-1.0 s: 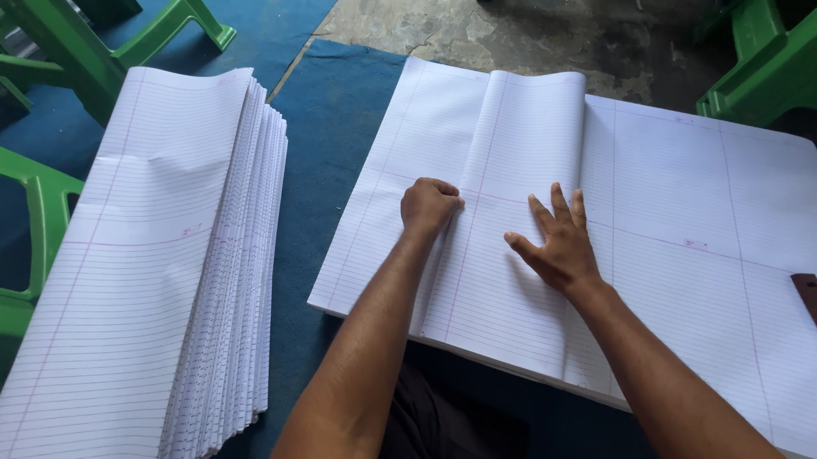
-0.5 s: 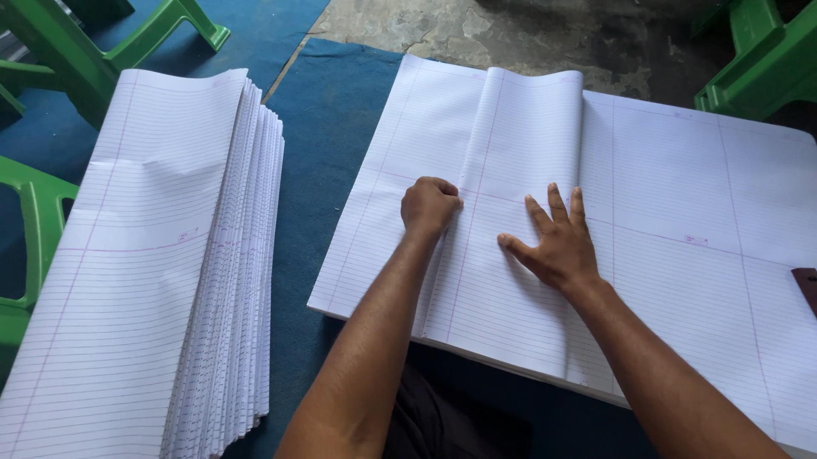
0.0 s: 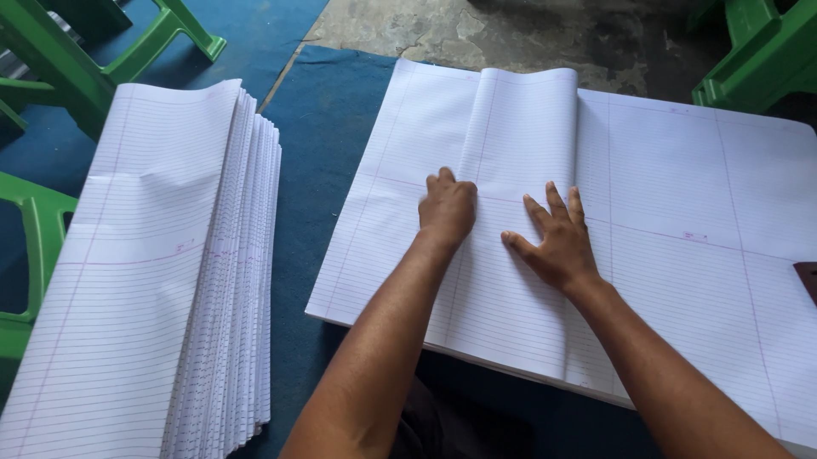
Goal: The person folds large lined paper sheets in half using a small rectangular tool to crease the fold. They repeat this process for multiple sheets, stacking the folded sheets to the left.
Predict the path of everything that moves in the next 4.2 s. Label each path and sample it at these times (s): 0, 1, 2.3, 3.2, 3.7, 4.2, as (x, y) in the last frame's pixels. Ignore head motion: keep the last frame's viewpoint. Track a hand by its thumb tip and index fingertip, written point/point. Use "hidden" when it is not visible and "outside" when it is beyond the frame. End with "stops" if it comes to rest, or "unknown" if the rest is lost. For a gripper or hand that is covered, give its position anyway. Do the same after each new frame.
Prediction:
folded lined paper sheets: (511, 204) (520, 209) stops
small dark brown rectangular creasing tool: (809, 283) outside (575, 249) (592, 229) (596, 201) (595, 175)
left hand: (464, 202)/(471, 203) (486, 206)/(503, 200) (505, 247)/(510, 184) (506, 245)/(527, 181) stops
right hand: (504, 239)/(529, 200) (776, 305)/(815, 267) (582, 271)/(554, 254) (585, 257)/(562, 243) (586, 231)/(568, 215) (574, 198)/(570, 197)

